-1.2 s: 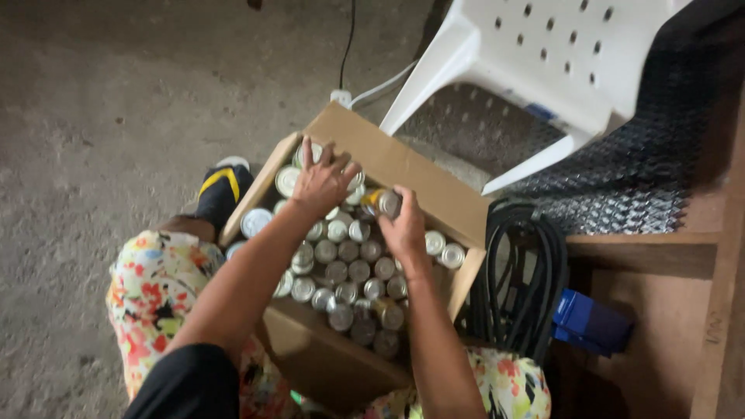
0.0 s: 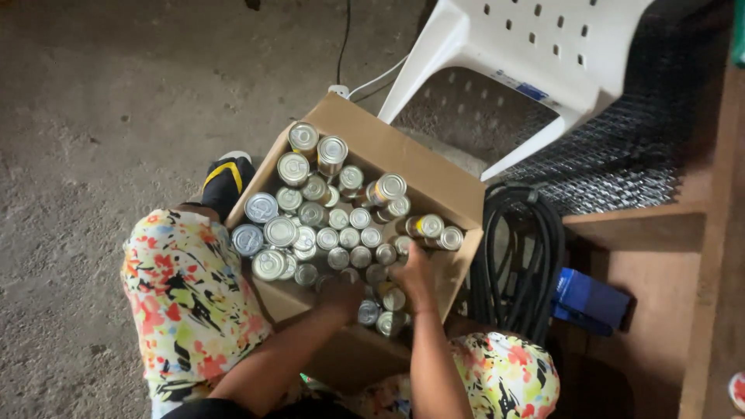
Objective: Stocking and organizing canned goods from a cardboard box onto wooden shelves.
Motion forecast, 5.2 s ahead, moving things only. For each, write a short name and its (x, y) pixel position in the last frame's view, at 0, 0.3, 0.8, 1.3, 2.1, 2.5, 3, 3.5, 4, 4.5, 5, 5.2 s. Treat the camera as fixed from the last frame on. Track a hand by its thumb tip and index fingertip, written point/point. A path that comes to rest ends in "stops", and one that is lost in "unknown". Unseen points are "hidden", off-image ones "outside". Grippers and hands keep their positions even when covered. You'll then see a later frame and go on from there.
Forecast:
yellow can with red beans picture: (391, 297) (388, 294) (384, 289) (353, 228) (317, 202) stops
can with bluish pull-tab lid: (368, 312) (366, 310) (333, 255) (296, 191) hidden hidden (289, 201) stops
red and yellow twin can pack: hidden hidden hidden hidden hidden hidden hidden hidden hidden (394, 254) (436, 260) (443, 254)
left hand: (355, 302)/(360, 283) (355, 304)/(359, 289) (344, 264)/(352, 246) (299, 199)/(294, 174) (293, 191)/(288, 168) (305, 193)/(309, 172) (360, 258)/(351, 249) (346, 242)/(331, 253) (343, 243)/(336, 251) (376, 280)/(374, 241) (403, 306)/(414, 249) (417, 284)/(410, 244)
right hand: (390, 263)/(405, 242) (391, 292)/(390, 283) (385, 286)/(390, 272) (372, 236)/(381, 216) (307, 224)/(337, 183) (342, 234)/(352, 211) (422, 270)/(428, 247) (417, 265)/(427, 239) (410, 260)/(421, 236) (405, 269)/(410, 242) (460, 273)/(448, 251) (454, 275)/(445, 250)

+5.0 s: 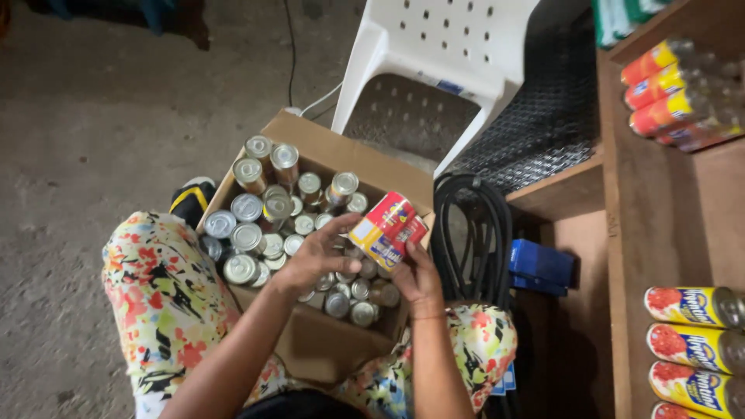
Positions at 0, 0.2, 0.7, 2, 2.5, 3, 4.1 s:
red and yellow twin can pack: (388, 230) (393, 225) (358, 257) (404, 240) (403, 233) (448, 231) (441, 244)
red and yellow twin can pack: hidden hidden hidden hidden hidden (347, 226) (359, 239)
left hand: (359, 271)/(365, 222) (371, 253)/(363, 220) (361, 230)/(357, 222) (306, 277)/(302, 276) (311, 282)/(311, 278) (322, 230)/(330, 187) (351, 224)/(372, 201)
right hand: (411, 241)/(400, 224) (406, 243)/(397, 224) (391, 263)/(394, 234) (410, 253)/(419, 242) (408, 249)/(421, 235) (452, 247)/(461, 230) (444, 259)/(465, 239)

